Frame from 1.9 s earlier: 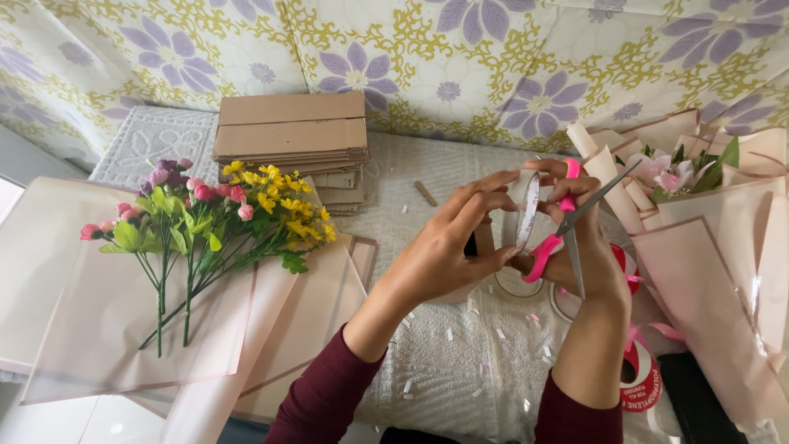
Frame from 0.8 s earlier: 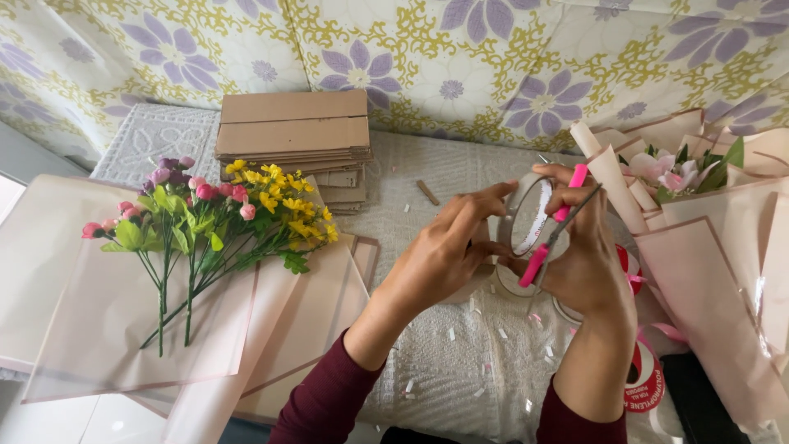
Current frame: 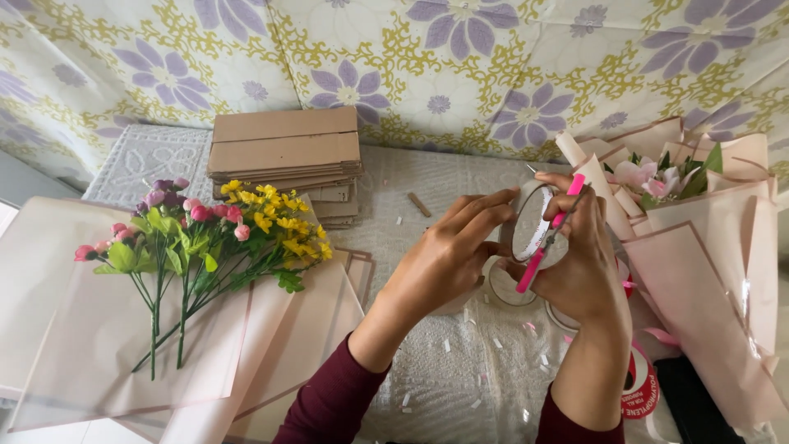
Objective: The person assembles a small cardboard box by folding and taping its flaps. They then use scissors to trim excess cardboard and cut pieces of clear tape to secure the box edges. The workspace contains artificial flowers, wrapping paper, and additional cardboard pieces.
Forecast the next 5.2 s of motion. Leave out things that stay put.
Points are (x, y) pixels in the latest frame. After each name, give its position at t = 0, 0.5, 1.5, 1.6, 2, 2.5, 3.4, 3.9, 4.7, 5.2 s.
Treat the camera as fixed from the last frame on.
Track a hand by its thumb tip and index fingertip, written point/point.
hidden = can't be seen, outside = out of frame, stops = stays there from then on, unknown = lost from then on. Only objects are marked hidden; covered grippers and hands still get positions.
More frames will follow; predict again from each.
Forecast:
pink-handled scissors: (551, 233) (557, 240) (570, 250) (572, 247) (558, 247) (566, 243) (557, 240) (556, 241) (565, 231) (602, 233)
thin clear tape roll: (529, 222) (526, 222) (525, 230) (530, 228) (514, 233) (512, 233) (503, 235) (498, 237) (502, 236) (492, 275)
left hand: (505, 243)/(516, 214) (512, 248)/(514, 210) (514, 269)/(509, 212) (513, 262)/(518, 222) (494, 227)/(499, 226) (484, 225)/(496, 208) (480, 224)/(490, 218) (458, 230)/(480, 233) (454, 245)/(493, 198) (493, 237)/(492, 232)
right hand: (502, 258)/(553, 217) (498, 253)/(550, 217) (541, 225)/(557, 240) (505, 271)/(561, 219) (495, 277)/(539, 229) (495, 285)/(521, 245) (491, 284)/(516, 228) (490, 290)/(529, 224) (502, 283)/(536, 221) (518, 255)/(566, 229)

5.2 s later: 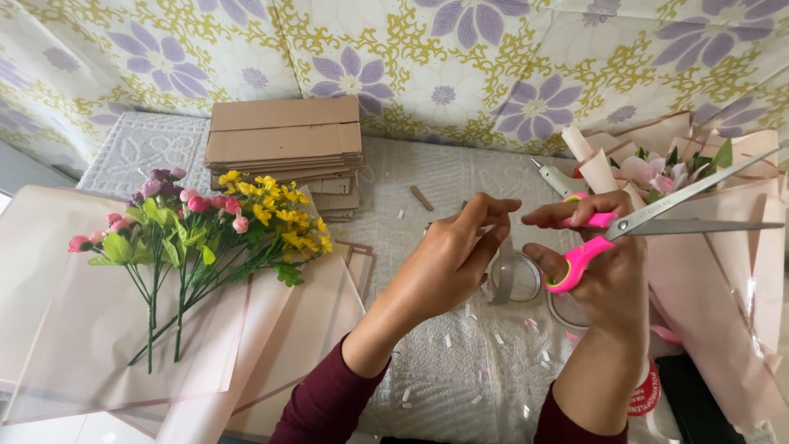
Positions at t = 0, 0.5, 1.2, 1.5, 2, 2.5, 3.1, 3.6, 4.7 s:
pink-handled scissors: (616, 229) (625, 228) (680, 231) (681, 234) (669, 233) (625, 224) (563, 311) (575, 304) (476, 355)
thin clear tape roll: (501, 271) (514, 286) (509, 310) (503, 316) (494, 328) (496, 320) (484, 319) (458, 341) hidden
left hand: (502, 232)/(502, 227) (532, 281)/(529, 233) (540, 281)/(529, 260) (542, 295)/(507, 266) (541, 335)/(544, 275) (538, 343)/(559, 252) (528, 342)/(546, 259) (530, 326)/(553, 242) (456, 207)/(455, 156)
right hand: (527, 250)/(578, 224) (531, 248)/(581, 225) (572, 228)/(638, 220) (572, 229)/(630, 225) (565, 238)/(621, 227) (600, 278)/(578, 227) (569, 359)/(555, 315) (578, 345)/(567, 312) (469, 387)/(492, 351)

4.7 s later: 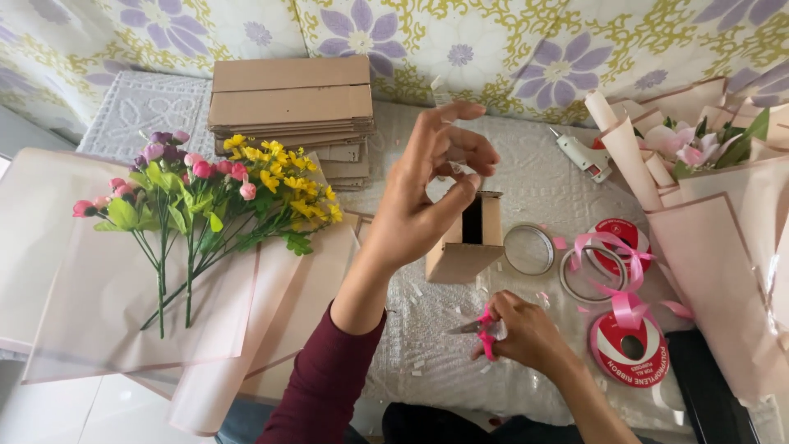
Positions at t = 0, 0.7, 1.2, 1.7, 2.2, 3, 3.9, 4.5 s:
pink-handled scissors: (481, 327) (465, 318) (469, 329) (468, 326) (482, 338) (615, 262) (497, 209) (514, 219)
clear tape roll: (529, 249) (529, 249) (529, 249) (529, 249) (529, 249) (537, 245) (471, 186) (489, 223)
small folded cardboard box: (469, 241) (469, 241) (469, 241) (469, 241) (469, 241) (469, 241) (455, 227) (482, 218)
left hand: (474, 173)/(476, 116) (494, 263)/(511, 222) (459, 328)/(483, 297) (450, 332)/(470, 298) (517, 304)/(531, 258) (538, 284)/(526, 201) (477, 230)/(462, 130) (442, 220)/(462, 130)
right hand: (474, 358)/(498, 324) (500, 324)/(489, 320) (481, 344)/(481, 338) (480, 345)/(480, 327) (483, 344)/(503, 331) (602, 280)/(585, 240) (458, 223)/(480, 192) (475, 228)/(491, 187)

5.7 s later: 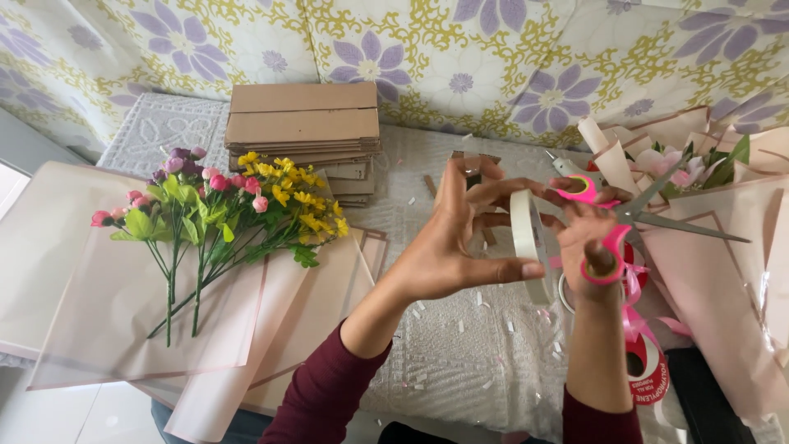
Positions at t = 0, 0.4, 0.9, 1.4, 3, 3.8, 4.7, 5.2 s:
pink-handled scissors: (624, 216) (643, 236) (646, 233) (639, 233) (622, 291) (611, 248) (614, 245) (586, 257)
clear tape roll: (531, 244) (544, 239) (563, 252) (560, 261) (551, 259) (549, 224) (562, 208) (549, 208)
left hand: (535, 272)/(495, 184) (520, 225)/(486, 188) (527, 279)/(522, 227) (533, 289)/(545, 233) (538, 272)/(524, 188) (535, 279)/(520, 182) (523, 242)/(512, 203) (529, 254)/(516, 204)
right hand: (593, 245)/(593, 199) (567, 301)/(600, 232) (566, 289)/(605, 233) (565, 285)/(603, 235) (551, 307)/(611, 258) (529, 292)/(581, 209) (523, 252)/(601, 216) (520, 253)/(563, 237)

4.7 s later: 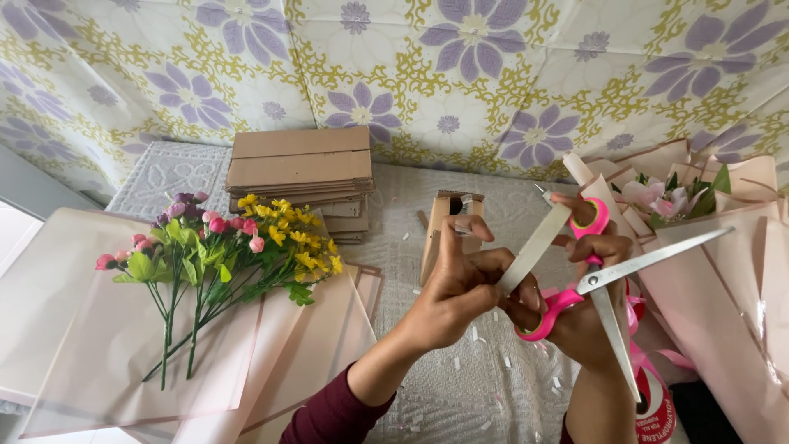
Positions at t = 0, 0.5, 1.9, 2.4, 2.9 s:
pink-handled scissors: (587, 285) (567, 296) (493, 326) (500, 317) (494, 320)
clear tape roll: (533, 250) (524, 249) (462, 306) (469, 301) (463, 307)
left hand: (501, 283)/(488, 246) (508, 294)/(492, 246) (458, 327)/(452, 295) (466, 323)/(471, 291) (459, 324)/(455, 291)
right hand: (502, 292)/(572, 257) (502, 293)/(544, 276) (447, 342)/(477, 296) (451, 350)/(483, 290) (441, 358)/(483, 293)

